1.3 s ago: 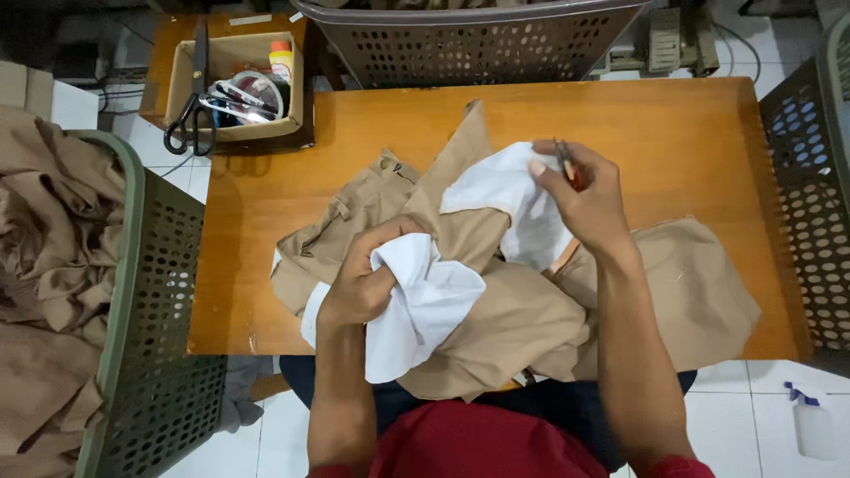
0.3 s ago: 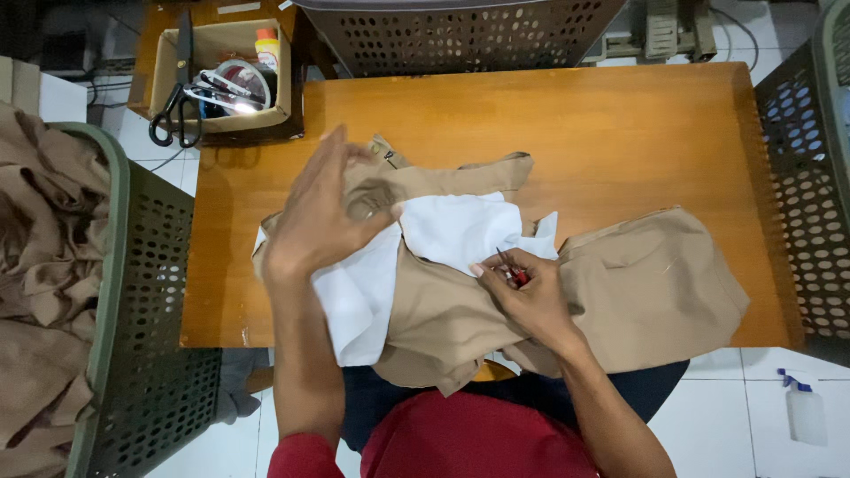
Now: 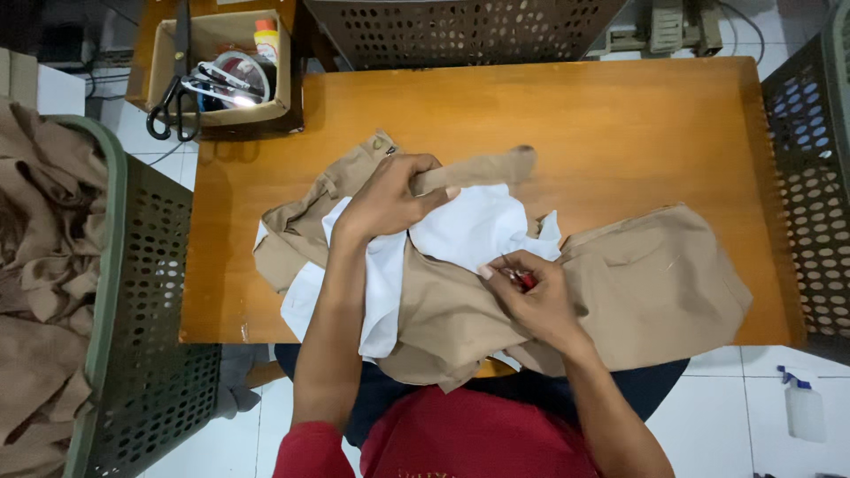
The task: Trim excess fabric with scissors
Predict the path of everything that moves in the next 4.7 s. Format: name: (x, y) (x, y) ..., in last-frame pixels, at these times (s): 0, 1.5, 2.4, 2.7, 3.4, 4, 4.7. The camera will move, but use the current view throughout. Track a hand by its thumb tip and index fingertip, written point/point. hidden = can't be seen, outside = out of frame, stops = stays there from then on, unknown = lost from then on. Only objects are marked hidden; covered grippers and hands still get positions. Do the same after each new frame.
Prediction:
khaki trousers with white pocket linings: (465, 281) (464, 268) (469, 268) (466, 269) (467, 268) (464, 247) (466, 246)
red-handled thread snips: (521, 278) (613, 182) (618, 162) (634, 152) (614, 167) (572, 265) (580, 265)
left hand: (442, 195)/(442, 189) (415, 223)/(414, 197) (423, 218)/(414, 230) (426, 212)/(423, 229) (435, 233)/(442, 226) (492, 276)/(497, 267) (504, 282)/(509, 273)
right hand: (484, 272)/(488, 267) (558, 181)/(560, 172) (561, 176)/(570, 182) (574, 169)/(584, 174) (565, 153)/(576, 130) (542, 280)/(532, 254) (555, 274)/(545, 258)

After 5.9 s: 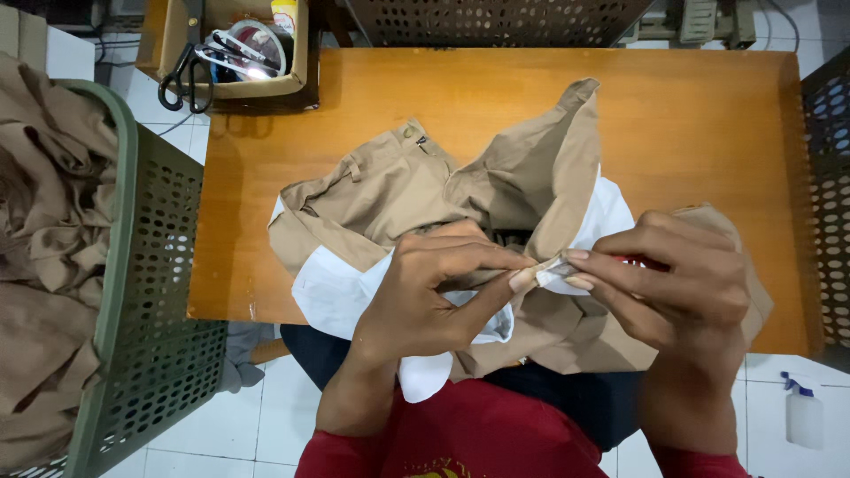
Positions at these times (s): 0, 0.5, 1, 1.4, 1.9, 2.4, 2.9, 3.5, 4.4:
khaki trousers with white pocket linings: (494, 236) (498, 236) (498, 255) (491, 263) (486, 263) (491, 267) (493, 265) (486, 265) (482, 264)
red-handled thread snips: (614, 264) (596, 273) (607, 349) (674, 182) (588, 228) (587, 198) (656, 183) (674, 169) (666, 198)
left hand: (531, 277)/(533, 268) (525, 276)/(534, 264) (486, 242)/(491, 232) (435, 235)/(440, 229) (480, 232)/(454, 154) (480, 224)/(498, 178) (429, 224)/(434, 193) (431, 213)/(443, 191) (451, 222)/(449, 209)
right hand: (577, 271)/(570, 260) (547, 276)/(538, 245) (592, 364)/(569, 367) (624, 162)/(631, 169) (523, 227)/(531, 205) (525, 187)/(527, 161) (588, 159)/(593, 195) (606, 161)/(616, 194) (612, 154)/(622, 138)

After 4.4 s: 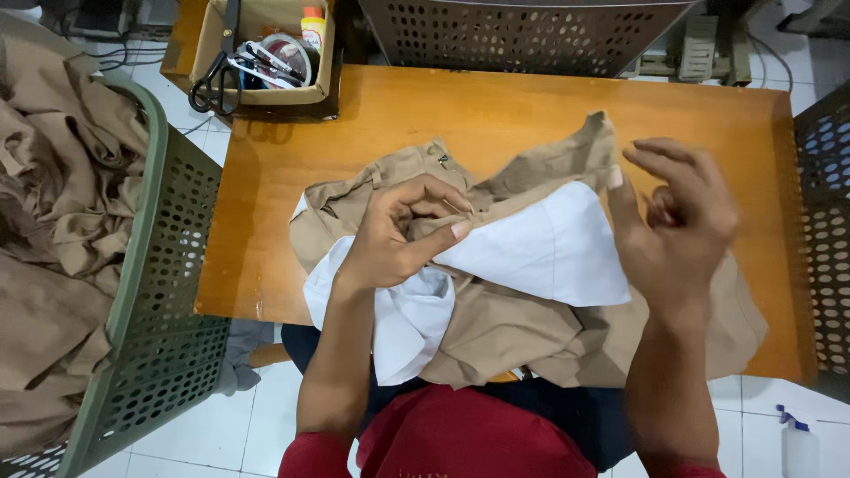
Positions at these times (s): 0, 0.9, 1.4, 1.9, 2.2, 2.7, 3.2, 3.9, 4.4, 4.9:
khaki trousers with white pocket linings: (494, 266) (509, 260) (514, 258) (517, 242) (519, 233) (519, 226) stops
red-handled thread snips: (668, 212) (561, 318) (614, 295) (575, 319) (564, 314) (548, 309) (539, 301) (586, 298) (587, 268) (570, 260)
left hand: (467, 225)/(465, 212) (509, 237)/(505, 217) (516, 240)/(508, 223) (516, 242)/(515, 235) (525, 232)/(532, 232) (528, 234)/(538, 236) (527, 225)/(535, 221) (524, 223)/(525, 223) (532, 248)/(525, 252) (534, 252)/(525, 255)
right hand: (618, 170)/(628, 156) (537, 235)/(526, 249) (565, 235)/(565, 238) (564, 237)/(550, 239) (572, 237)/(551, 228) (563, 236)/(549, 224) (573, 234)/(556, 225) (558, 240)/(558, 225) (572, 282)/(584, 231) (566, 264)/(570, 237)

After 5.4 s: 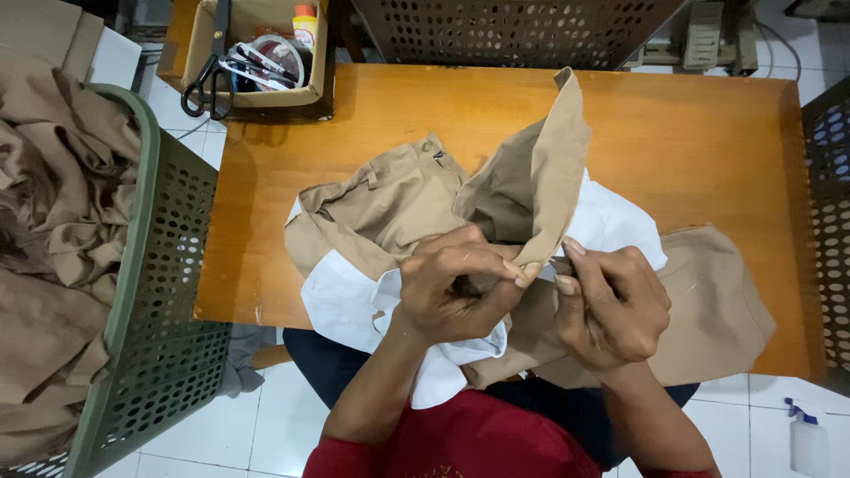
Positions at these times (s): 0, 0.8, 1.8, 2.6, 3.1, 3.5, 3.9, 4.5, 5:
khaki trousers with white pocket linings: (515, 236) (521, 258) (521, 266) (523, 270) (521, 266) (514, 265) (518, 263) (524, 241) (522, 242)
red-handled thread snips: (566, 267) (680, 159) (661, 198) (652, 243) (623, 277) (636, 288) (628, 298) (595, 271) (582, 273)
left hand: (533, 264)/(518, 271) (502, 270)/(490, 254) (525, 242)/(529, 211) (531, 244)/(530, 246) (516, 235)/(515, 230) (516, 236)/(529, 249) (525, 253)/(528, 246) (542, 274)/(540, 265) (548, 279)/(546, 270)
right hand: (565, 267)/(565, 244) (599, 174)/(613, 151) (605, 204)/(613, 225) (586, 225)/(588, 210) (553, 249)/(566, 228) (551, 250)/(570, 252) (548, 264)/(576, 266) (586, 283)/(592, 248) (586, 288)/(590, 251)

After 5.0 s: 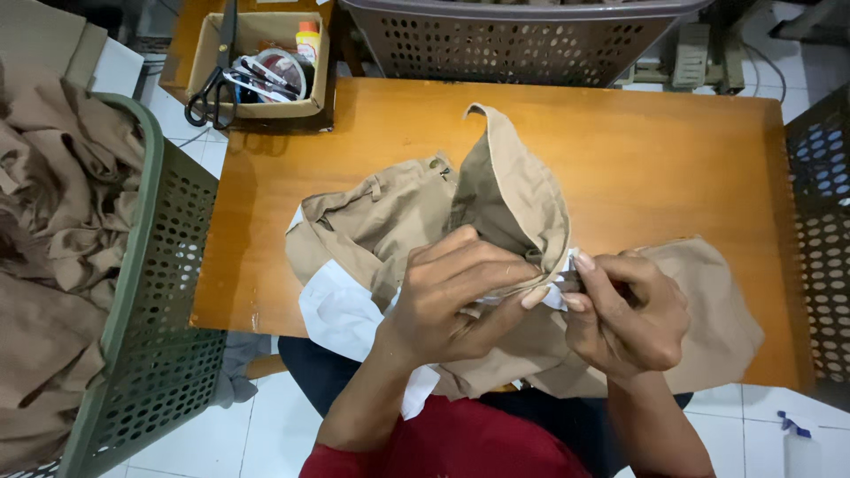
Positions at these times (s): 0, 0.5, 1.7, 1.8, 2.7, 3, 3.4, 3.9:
khaki trousers with white pocket linings: (515, 250) (516, 248) (509, 268) (511, 266) (512, 269) (508, 265) stops
red-handled thread snips: (574, 280) (575, 277) (594, 278) (594, 267) (599, 279) (568, 307) (583, 318) (589, 302)
left hand: (541, 285)/(538, 276) (543, 281)/(539, 272) (521, 307)/(521, 278) (531, 306)/(519, 278) (501, 279)/(498, 267) (510, 274)/(498, 256) (514, 277)/(507, 256) (513, 279)/(499, 250)
right hand: (577, 295)/(581, 260) (580, 286)/(580, 259) (530, 283)/(532, 281) (532, 268)/(536, 279) (541, 263)/(547, 236) (547, 257)/(538, 245) (552, 264)/(555, 254) (554, 259)/(548, 255)

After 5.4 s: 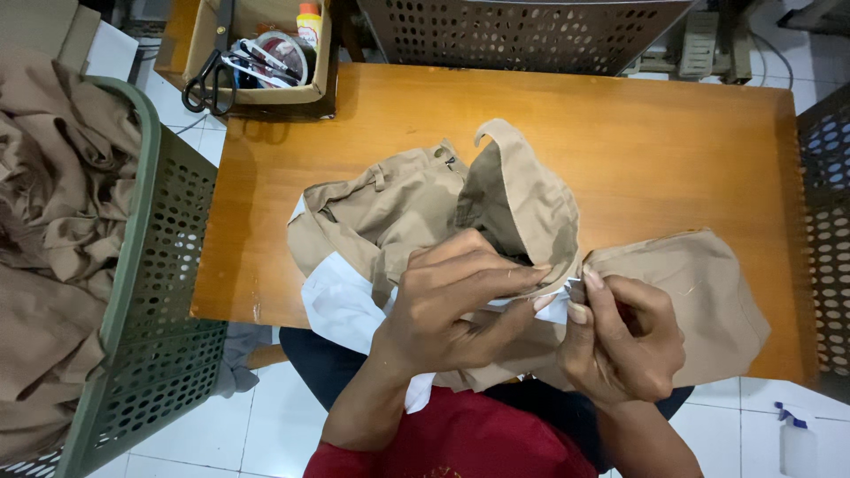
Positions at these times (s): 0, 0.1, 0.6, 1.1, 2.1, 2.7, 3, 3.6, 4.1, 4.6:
red-handled thread snips: (579, 288) (579, 288) (581, 285) (586, 292) (610, 296) (612, 293) (611, 295) (609, 299) (610, 296) (609, 290)
left hand: (545, 293)/(541, 277) (545, 295)/(542, 279) (545, 287)/(546, 271) (546, 285)/(543, 268) (545, 292)/(549, 268) (545, 313)/(552, 291) (543, 308)/(556, 290) (539, 306)/(558, 285) (541, 304)/(557, 286) (546, 300)/(551, 285)
right hand: (588, 297)/(591, 277) (587, 298)/(589, 279) (587, 292)/(592, 274) (595, 293)/(597, 278) (609, 297)/(618, 275) (585, 311)/(577, 285) (584, 299)/(575, 284) (584, 284)/(579, 289) (578, 292)/(577, 289) (590, 302)/(579, 273)

